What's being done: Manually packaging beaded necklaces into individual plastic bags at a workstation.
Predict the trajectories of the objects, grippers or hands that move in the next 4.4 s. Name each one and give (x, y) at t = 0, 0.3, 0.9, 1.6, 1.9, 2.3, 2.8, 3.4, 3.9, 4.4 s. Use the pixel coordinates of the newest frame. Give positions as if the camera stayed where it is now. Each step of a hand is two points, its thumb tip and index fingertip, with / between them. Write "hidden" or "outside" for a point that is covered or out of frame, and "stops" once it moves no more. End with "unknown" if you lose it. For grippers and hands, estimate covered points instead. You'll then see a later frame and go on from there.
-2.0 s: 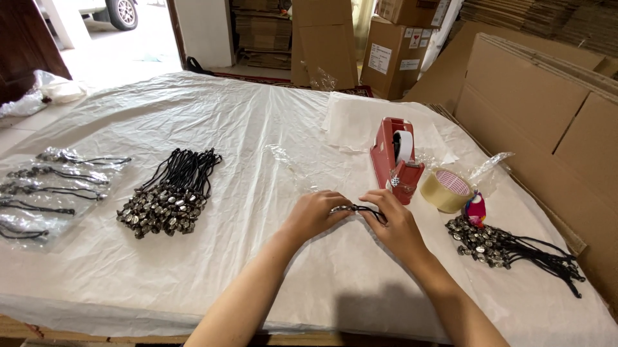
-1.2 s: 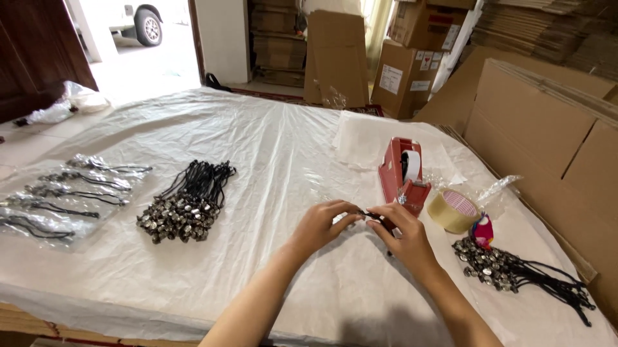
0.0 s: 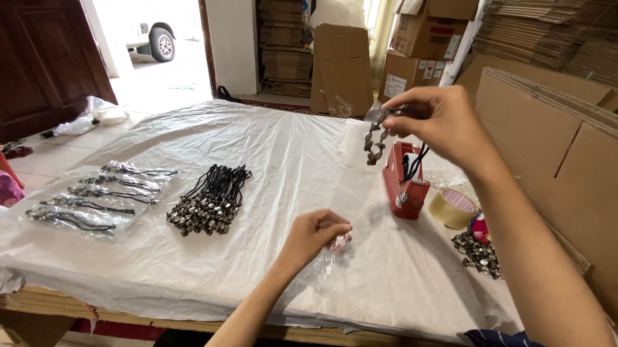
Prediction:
black cord necklace with metal beads: (384, 120) (381, 122) (367, 138) (356, 110) (342, 119) (357, 125) (357, 137) (337, 125) (339, 125) (333, 131)
clear plastic bag: (351, 198) (361, 186) (344, 186) (338, 163) (331, 169) (343, 177) (346, 183) (335, 173) (338, 181) (333, 181)
left hand: (354, 229)/(348, 227) (346, 230)/(333, 214) (356, 171)/(347, 155) (359, 128)/(353, 112) (346, 135)/(343, 122) (357, 148)/(354, 133) (366, 147)/(365, 138) (351, 133)/(344, 118) stops
right hand: (388, 125)/(385, 102) (381, 133)/(378, 111) (385, 133)/(376, 119) (364, 101)/(358, 96) (372, 135)/(371, 107) (384, 92)/(375, 85) (378, 109)/(362, 106) (380, 98)/(398, 81) (335, 174)/(337, 165) (345, 173)/(348, 147)

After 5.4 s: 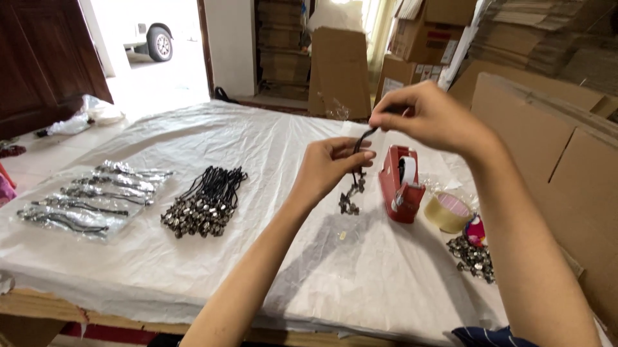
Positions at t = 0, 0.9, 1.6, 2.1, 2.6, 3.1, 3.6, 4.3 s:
black cord necklace with metal beads: (358, 159) (338, 143) (340, 156) (345, 166) (343, 173) (328, 155) (326, 161) (334, 169)
clear plastic bag: (349, 198) (335, 182) (332, 195) (333, 200) (336, 199) (330, 183) (327, 185) (334, 194)
left hand: (376, 157)/(370, 143) (350, 123)/(344, 113) (362, 139)/(359, 131) (365, 151)/(359, 141) (369, 147)/(361, 138) (348, 121)/(341, 115) (345, 128)/(340, 122) (360, 137)/(354, 131)
right hand: (374, 121)/(372, 121) (322, 185)/(329, 175) (338, 186)/(344, 172) (374, 106)/(383, 95) (367, 123)/(363, 113) (339, 197)/(338, 176) (325, 204)/(325, 197) (331, 195)/(339, 184)

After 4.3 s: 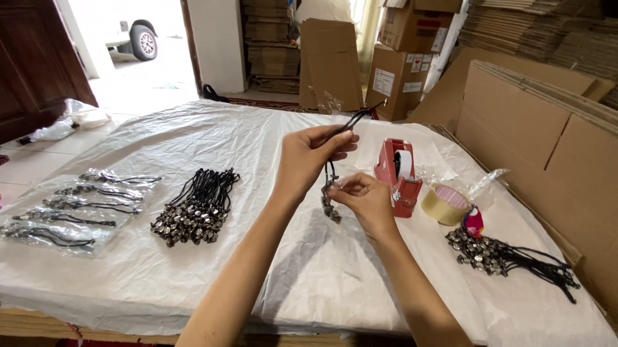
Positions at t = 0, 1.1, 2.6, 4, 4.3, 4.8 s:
black cord necklace with metal beads: (329, 166) (334, 168) (329, 173) (325, 180) (321, 179) (328, 184)
clear plastic bag: (331, 191) (332, 188) (327, 192) (321, 191) (318, 190) (327, 193)
left hand: (355, 132)/(349, 127) (359, 135)/(355, 128) (351, 126)/(354, 124) (358, 124)/(354, 123) (361, 131)/(355, 125) (362, 129)/(359, 119)
right hand: (328, 192)/(335, 180) (372, 114)/(370, 111) (352, 104)/(353, 90) (360, 125)/(356, 113) (359, 136)/(356, 122) (360, 130)/(355, 123)

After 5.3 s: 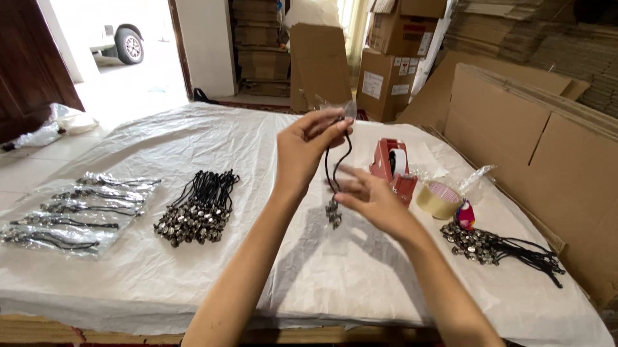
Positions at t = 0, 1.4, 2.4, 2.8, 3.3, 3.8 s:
black cord necklace with metal beads: (332, 175) (324, 184) (321, 190) (320, 188) (318, 182) (330, 181)
clear plastic bag: (334, 181) (324, 191) (322, 192) (324, 188) (324, 177) (333, 174)
left hand: (349, 125)/(342, 111) (341, 135)/(335, 119) (335, 135)/(332, 126) (339, 121)/(333, 113) (344, 109)/(338, 103) (344, 110)/(334, 109)
right hand: (334, 197)/(338, 167) (343, 162)/(341, 154) (332, 161)/(332, 152) (336, 165)/(336, 152) (326, 246)/(321, 224) (330, 241)/(331, 245)

